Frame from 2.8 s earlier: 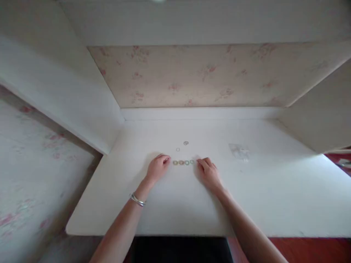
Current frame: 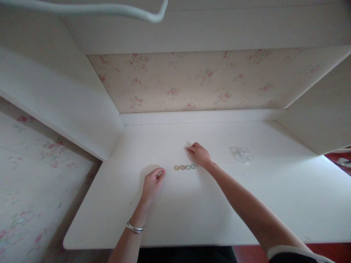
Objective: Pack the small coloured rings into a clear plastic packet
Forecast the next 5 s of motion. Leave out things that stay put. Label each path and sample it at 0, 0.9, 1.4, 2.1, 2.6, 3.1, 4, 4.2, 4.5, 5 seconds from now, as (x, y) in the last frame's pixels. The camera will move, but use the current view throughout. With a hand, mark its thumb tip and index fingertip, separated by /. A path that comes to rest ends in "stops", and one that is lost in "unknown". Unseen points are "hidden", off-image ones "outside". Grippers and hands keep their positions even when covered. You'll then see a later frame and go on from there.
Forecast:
small purple ring: (188, 148) (189, 152) (191, 151) (194, 154) (194, 154) (194, 154) (196, 161) (195, 165) (193, 166) (193, 167)
right hand: (188, 150)/(186, 150) (192, 153)/(189, 151) (191, 150)/(191, 152) (198, 169)/(195, 168) (195, 169)/(192, 168) (200, 163)/(194, 156) (199, 162)/(197, 163) (198, 166)/(195, 165) (196, 167)/(193, 167) (195, 168)/(192, 167)

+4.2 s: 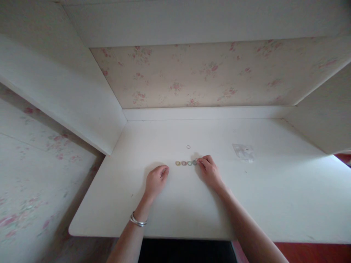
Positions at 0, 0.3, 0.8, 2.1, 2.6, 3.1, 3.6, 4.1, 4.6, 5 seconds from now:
clear plastic compartment box: (243, 153) (243, 153) (243, 153) (243, 153) (243, 153) (243, 153) (243, 153) (242, 151) (240, 151) (189, 155)
clear plastic lid: (243, 151) (243, 151) (243, 151) (243, 151) (243, 151) (243, 151) (243, 151) (242, 150) (241, 150) (189, 153)
small purple ring: (189, 147) (189, 147) (189, 147) (188, 147) (195, 155) (197, 161) (198, 161) hidden hidden hidden
left hand: (168, 169)/(169, 169) (168, 169)/(169, 169) (166, 164)/(167, 164) (186, 148)/(187, 150) (193, 155)/(193, 156) (194, 163)/(197, 164) (186, 156)/(187, 156) (170, 163)/(169, 164) (171, 163)/(171, 164) (194, 170)/(185, 147)
right hand: (200, 162)/(196, 161) (198, 163)/(194, 163) (197, 164)/(194, 163) (198, 165)/(195, 163) (208, 158)/(205, 158) (209, 157)/(207, 158) (209, 157)/(206, 158) (236, 152)/(239, 147) (234, 151)/(242, 144) (195, 157)/(197, 147)

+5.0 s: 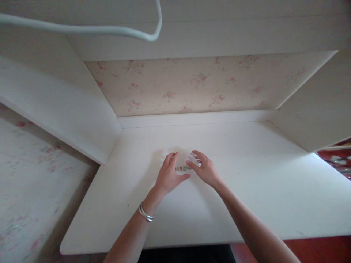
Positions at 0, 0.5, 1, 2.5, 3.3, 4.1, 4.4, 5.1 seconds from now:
clear plastic compartment box: (184, 161) (180, 160) (169, 155) (176, 153) stops
clear plastic lid: (184, 159) (181, 158) (206, 156) (197, 152) stops
small yellow ring: hidden hidden hidden (174, 169) (174, 169) (174, 169) (165, 161) (171, 147)
left hand: (189, 175)/(180, 153) (184, 169)/(178, 152) (173, 159)/(165, 145) (170, 162)/(173, 154) (173, 169)/(175, 170) (174, 169)/(175, 169) (164, 161)/(166, 162) (171, 147)/(172, 147)
right hand: (189, 162)/(191, 152) (188, 159)/(187, 155) (215, 154)/(211, 157) (203, 154)/(203, 152) (200, 156)/(198, 156) stops

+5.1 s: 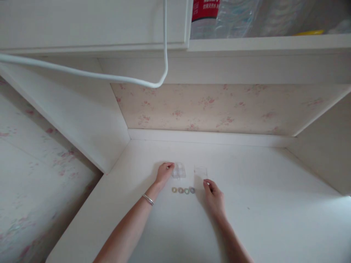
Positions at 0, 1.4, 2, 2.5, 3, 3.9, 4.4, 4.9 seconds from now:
small yellow ring: hidden hidden (172, 190) (178, 170) (176, 171) hidden hidden hidden
small yellow ring: hidden hidden hidden hidden hidden (174, 190) (175, 173) (177, 169)
left hand: (174, 165)/(175, 164) (164, 183)/(163, 178) (168, 188)/(170, 188) (171, 195)/(174, 196) (170, 193)/(173, 194) (172, 192)/(174, 193) (174, 175)/(176, 175) (175, 169)/(177, 170)
right hand: (205, 182)/(203, 181) (175, 194)/(175, 192) (176, 189)/(175, 190) (180, 169)/(179, 170) (183, 176)/(181, 176) (179, 198)/(176, 199) (175, 200)/(172, 194) (176, 201)/(174, 201)

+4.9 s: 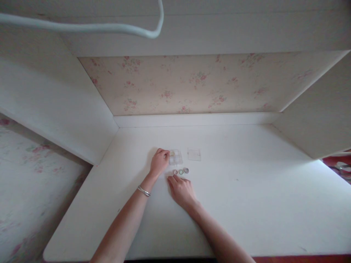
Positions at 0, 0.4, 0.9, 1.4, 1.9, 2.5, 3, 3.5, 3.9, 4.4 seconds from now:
small yellow ring: hidden hidden (170, 177) (172, 154) (169, 155) hidden hidden hidden hidden hidden
small yellow ring: hidden hidden hidden hidden hidden (167, 181) (171, 155) (172, 154) (172, 154) hidden
left hand: (168, 153)/(170, 153) (162, 170)/(165, 170) (168, 183)/(170, 182) (167, 184)/(168, 186) (166, 185)/(166, 186) (165, 181)/(166, 183) (169, 155)/(170, 157) (169, 153)/(170, 153) (166, 171)/(167, 171) (167, 173)/(169, 175)
right hand: (171, 182)/(169, 182) (171, 182)/(168, 181) (173, 179)/(172, 180) (174, 154)/(174, 156) (178, 151)/(176, 152) (192, 167)/(190, 167) (193, 166)/(190, 166) (193, 166)/(190, 166) (185, 175)/(183, 175) (176, 174)/(175, 175)

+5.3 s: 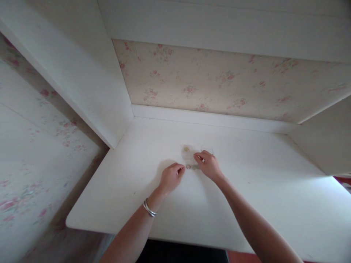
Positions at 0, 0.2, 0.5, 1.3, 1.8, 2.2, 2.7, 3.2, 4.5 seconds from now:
small pink ring: (194, 156) (195, 150) (194, 148) hidden hidden hidden hidden hidden hidden
small pink ring: hidden hidden hidden (191, 166) (193, 167) (194, 160) (196, 147) (197, 148) hidden
left hand: (184, 169)/(186, 171) (184, 169)/(186, 172) (184, 169)/(186, 173) (189, 171)/(191, 168) (192, 168)/(193, 169) (193, 162)/(193, 162) (194, 147)/(195, 148) (188, 158)/(190, 158) (188, 169)/(190, 170)
right hand: (196, 156)/(193, 156) (196, 149)/(194, 150) (196, 148)/(194, 149) (206, 165)/(202, 166) (207, 165)/(202, 166) (204, 168)/(200, 168) (195, 172)/(191, 168) (197, 170)/(192, 169) (207, 148)/(204, 148)

